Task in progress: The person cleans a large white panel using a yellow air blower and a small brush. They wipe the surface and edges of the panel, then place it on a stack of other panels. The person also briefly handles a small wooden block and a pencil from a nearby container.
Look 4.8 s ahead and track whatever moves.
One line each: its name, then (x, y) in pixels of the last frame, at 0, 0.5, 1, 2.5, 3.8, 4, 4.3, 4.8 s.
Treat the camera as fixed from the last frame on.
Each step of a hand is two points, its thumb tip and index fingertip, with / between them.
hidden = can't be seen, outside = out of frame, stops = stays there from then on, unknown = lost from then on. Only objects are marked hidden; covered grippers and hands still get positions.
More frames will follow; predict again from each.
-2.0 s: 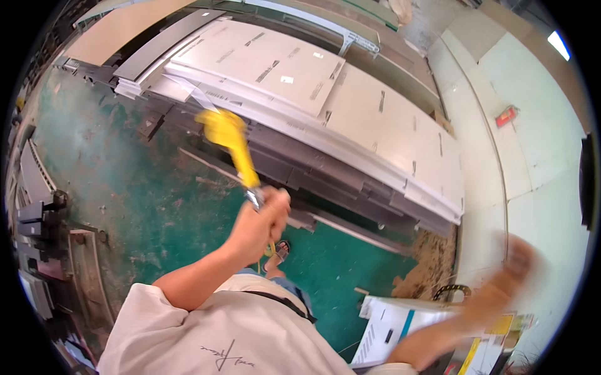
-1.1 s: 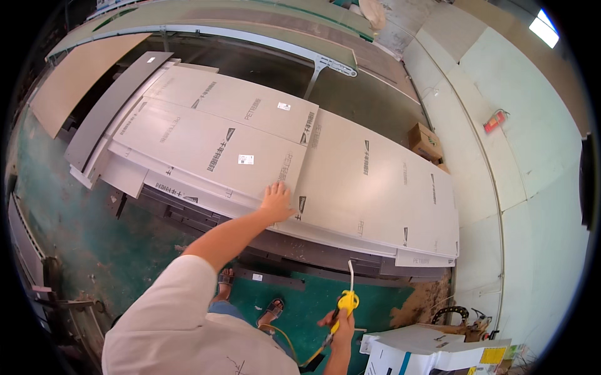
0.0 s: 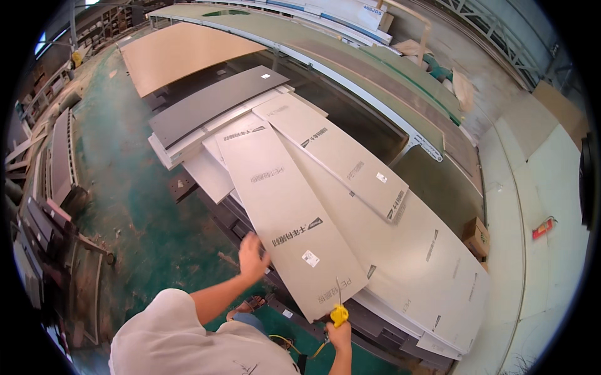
yellow air blow gun: (339, 316) (331, 330) outside hidden hidden hidden hidden outside
white printed panel with sticker: (286, 216) (281, 223) (256, 358) outside stops
left hand: (269, 254)/(263, 238) (254, 225)/(256, 227) (223, 277)/(235, 276) outside unknown
right hand: (327, 316)/(331, 313) (321, 327)/(320, 327) outside unknown

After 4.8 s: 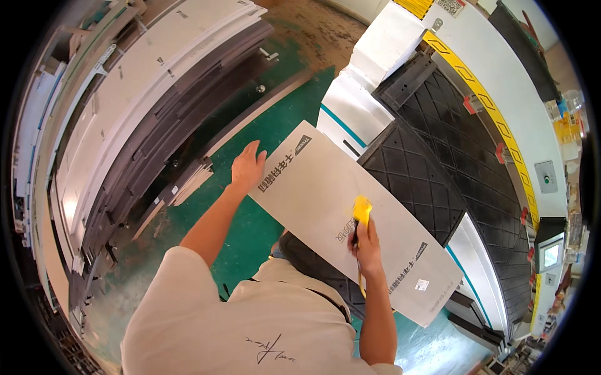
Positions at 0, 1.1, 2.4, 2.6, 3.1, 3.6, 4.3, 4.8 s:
yellow air blow gun: (362, 212) (369, 322) (402, 271) (404, 283) (465, 319) (437, 296) (319, 164) (365, 225)
white printed panel with sticker: (366, 234) (369, 235) (421, 185) (419, 187) (428, 194) (423, 191) (409, 180) (409, 184)
left hand: (264, 154)/(259, 143) (325, 270)/(347, 248) (451, 190)/(441, 171) (455, 191)/(442, 172) (451, 189)/(443, 171) (449, 188)/(443, 169) (450, 190)/(451, 180) (434, 192)/(445, 179)
right hand: (353, 230)/(350, 222) (375, 335)/(372, 324) (387, 284)/(406, 275) (407, 295)/(417, 290) (450, 318)/(445, 314) (435, 303)/(431, 301) (321, 194)/(330, 174) (359, 242)/(369, 233)

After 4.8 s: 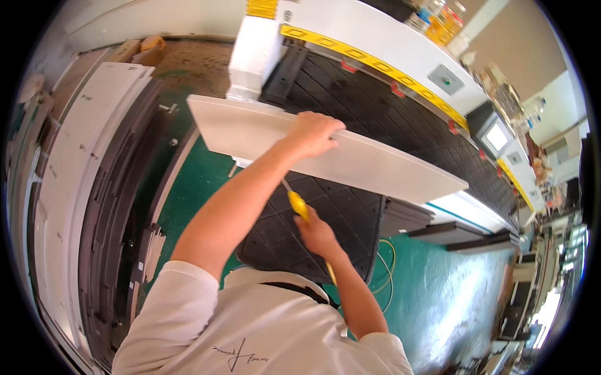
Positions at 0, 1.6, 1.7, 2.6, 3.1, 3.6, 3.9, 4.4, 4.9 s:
yellow air blow gun: (299, 204) (275, 205) (262, 207) (208, 212) (290, 184) (304, 186) stops
white printed panel with sticker: (324, 155) (320, 223) stops
small metal scraper blade: hidden hidden hidden hidden (433, 209) (419, 209) (418, 209) (420, 207) (420, 238)
left hand: (336, 144)/(339, 130) (250, 245)/(256, 226) (258, 247)/(262, 231) (222, 229)/(208, 215) (288, 209)/(284, 177) (296, 214)/(304, 172) (297, 213)/(308, 170) stops
right hand: (301, 220)/(308, 210) (266, 217)/(267, 214) (254, 221)/(256, 218) (484, 89)/(486, 86) (435, 207)/(432, 205) (424, 209)/(423, 207) (425, 213)/(423, 211) (424, 212)/(423, 210) (427, 229)/(424, 226)

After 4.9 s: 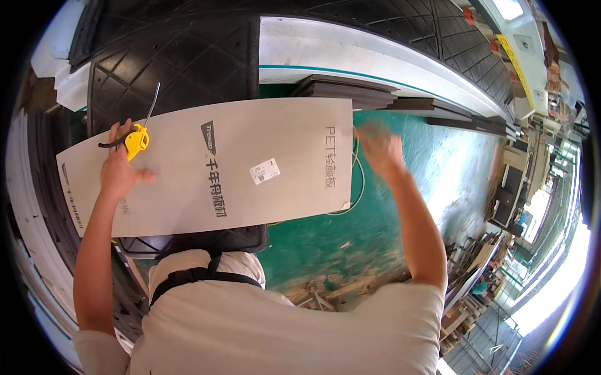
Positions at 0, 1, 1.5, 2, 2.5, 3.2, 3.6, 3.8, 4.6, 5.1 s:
yellow air blow gun: (136, 142) (132, 137) (134, 141) (134, 144) (135, 144) (139, 144) (141, 142) (110, 157) (71, 197) (74, 197)
small metal scraper blade: (352, 156) (353, 253) (338, 114) (286, 110) (361, 95) (355, 92) (213, 93) (240, 91) (336, 94) (319, 96)
left hand: (145, 178)/(128, 123) (143, 169)/(131, 125) (143, 175)/(131, 128) (144, 178)/(126, 126) (146, 178)/(126, 125) (151, 178)/(132, 128) (151, 176)/(134, 129) (125, 175)/(105, 160) (80, 198)/(80, 206) (82, 202)/(84, 209)
right hand: (365, 138)/(357, 135) (355, 230)/(353, 228) (347, 122)/(347, 122) (292, 118)/(290, 115) (361, 100)/(363, 100) (355, 100)/(358, 96) (223, 104)/(221, 102) (331, 94)/(331, 96) (333, 98)/(336, 99) (121, 131)/(118, 132)

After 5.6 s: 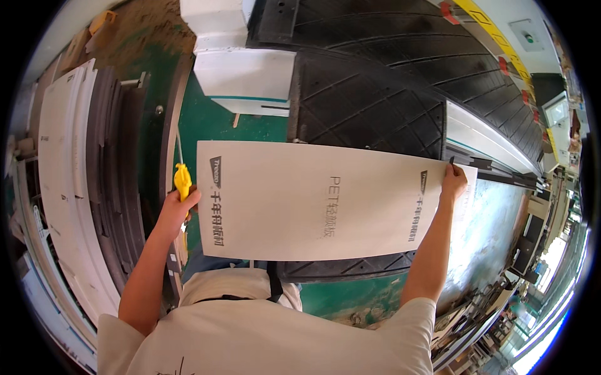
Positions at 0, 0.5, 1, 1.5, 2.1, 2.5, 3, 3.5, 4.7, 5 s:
yellow air blow gun: (182, 181) (193, 177) (197, 189) (199, 199) (198, 229) (201, 235) (203, 269) (218, 267) (302, 298) (282, 303)
small metal scraper blade: (452, 162) (416, 154) (358, 143) (273, 133) (218, 143) hidden hidden hidden (253, 258) (208, 250)
left hand: (199, 193)/(200, 195) (214, 190)/(219, 189) (215, 202)/(222, 203) (219, 212)/(223, 213) (219, 238)/(225, 231) (219, 236)/(220, 232) (221, 264)/(221, 245) (237, 269)/(229, 242) (309, 290)/(303, 284) (289, 294)/(285, 288)
right hand: (448, 164)/(450, 165) (242, 144)/(240, 139) (307, 145)/(309, 145) (270, 145)/(272, 146) (213, 138)/(212, 133) (219, 206)/(207, 205) (218, 239)/(211, 241) (217, 258)/(214, 258) (257, 246)/(250, 254) (211, 244)/(207, 246)

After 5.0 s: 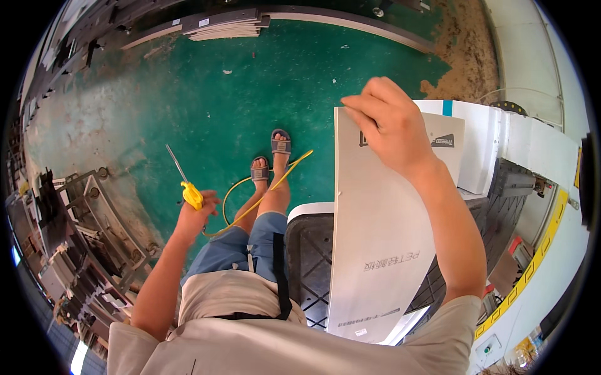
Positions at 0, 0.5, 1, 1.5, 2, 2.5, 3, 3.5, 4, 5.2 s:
yellow air blow gun: (193, 196) (410, 60) (416, 91) (415, 86) (405, 83) (351, 108) hidden hidden hidden hidden
small metal scraper blade: (342, 106) (327, 105) (319, 151) (318, 123) hidden hidden hidden hidden (326, 295) (321, 344)
left hand: (212, 205)/(215, 194) (391, 101)/(372, 89) (392, 130)/(385, 128) (404, 136)/(390, 129) (386, 121)/(367, 93) (358, 158)/(329, 141) (368, 149)/(342, 142) (361, 119)/(331, 124) (339, 269)/(311, 257) (346, 273)/(326, 270)
right hand: (357, 114)/(355, 107) (350, 119)/(345, 111) (345, 168)/(343, 159) (343, 134)/(331, 121) (356, 219)/(346, 209) (335, 294)/(328, 290) (350, 244)/(343, 242) (328, 337)/(323, 333) (334, 297)/(330, 299) (327, 347)/(323, 344)

